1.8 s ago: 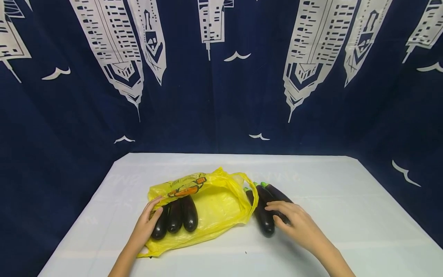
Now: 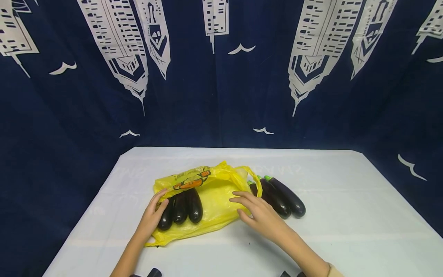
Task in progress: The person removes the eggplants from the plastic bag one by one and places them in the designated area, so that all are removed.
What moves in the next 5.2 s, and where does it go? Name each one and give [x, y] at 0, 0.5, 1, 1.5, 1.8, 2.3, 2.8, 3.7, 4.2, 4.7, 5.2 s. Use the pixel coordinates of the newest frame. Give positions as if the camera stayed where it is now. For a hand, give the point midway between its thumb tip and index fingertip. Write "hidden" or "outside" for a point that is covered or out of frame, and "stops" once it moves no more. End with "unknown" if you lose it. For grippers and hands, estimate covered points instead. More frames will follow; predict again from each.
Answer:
dark purple eggplant: [194, 205] [194, 205] [194, 205] [194, 205] [194, 205] [193, 208] [194, 204] [197, 203] [198, 204] [204, 204] [210, 206]
right hand: [238, 205] [227, 206] [214, 204] [199, 206] [193, 207] [187, 212] [190, 214] [199, 216] [202, 218] [210, 219] [216, 225]

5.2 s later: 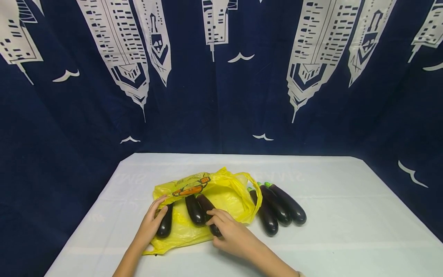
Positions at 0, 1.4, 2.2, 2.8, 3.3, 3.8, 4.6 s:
dark purple eggplant: [209, 212] [237, 203] [273, 184] [294, 184] [296, 193] stops
right hand: [216, 231] [248, 228] [280, 204] [302, 201] [306, 203] stops

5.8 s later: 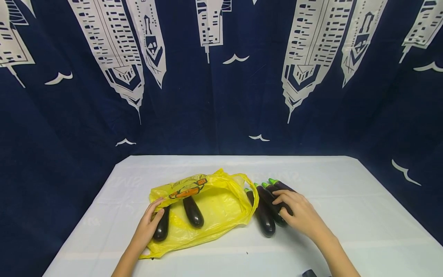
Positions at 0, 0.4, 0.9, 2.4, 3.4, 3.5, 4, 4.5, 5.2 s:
right hand: [283, 207] [275, 210] [264, 216] [211, 220] [191, 222] [191, 222] [194, 225] [198, 224] [201, 225]

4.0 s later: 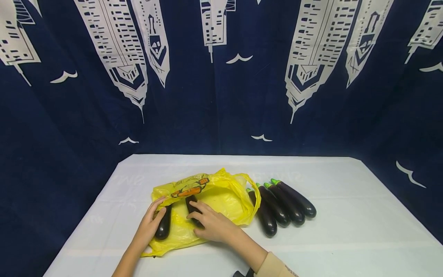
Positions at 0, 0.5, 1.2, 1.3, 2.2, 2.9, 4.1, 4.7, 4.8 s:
dark purple eggplant: [193, 210] [196, 210] [197, 210] [198, 210] [204, 213] [211, 216] [235, 222] [260, 204] [264, 202]
right hand: [196, 224] [200, 223] [202, 224] [203, 225] [211, 232] [221, 237] [247, 251] [271, 231] [274, 227]

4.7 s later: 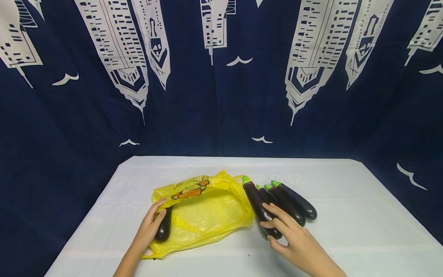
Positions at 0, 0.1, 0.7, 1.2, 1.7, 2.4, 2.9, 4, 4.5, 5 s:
dark purple eggplant: [260, 205] [264, 204] [293, 189] [304, 188] [313, 192] [313, 200] stops
right hand: [271, 233] [274, 229] [299, 204] [312, 201] [323, 202] [317, 212] [315, 207] [283, 208] [261, 215] [231, 225]

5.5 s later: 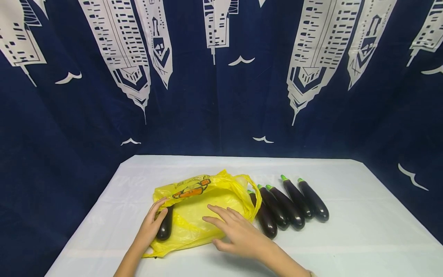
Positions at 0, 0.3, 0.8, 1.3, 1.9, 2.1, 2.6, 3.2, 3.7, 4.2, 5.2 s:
dark purple eggplant: [166, 224] [166, 224] [166, 224] [166, 224] [164, 223] [163, 224] [165, 223] [170, 222] [175, 222] [177, 222] [194, 225]
right hand: [212, 229] [201, 232] [183, 235] [172, 233] [165, 230] [164, 231] [165, 233] [173, 230] [178, 234] [182, 236] [200, 241]

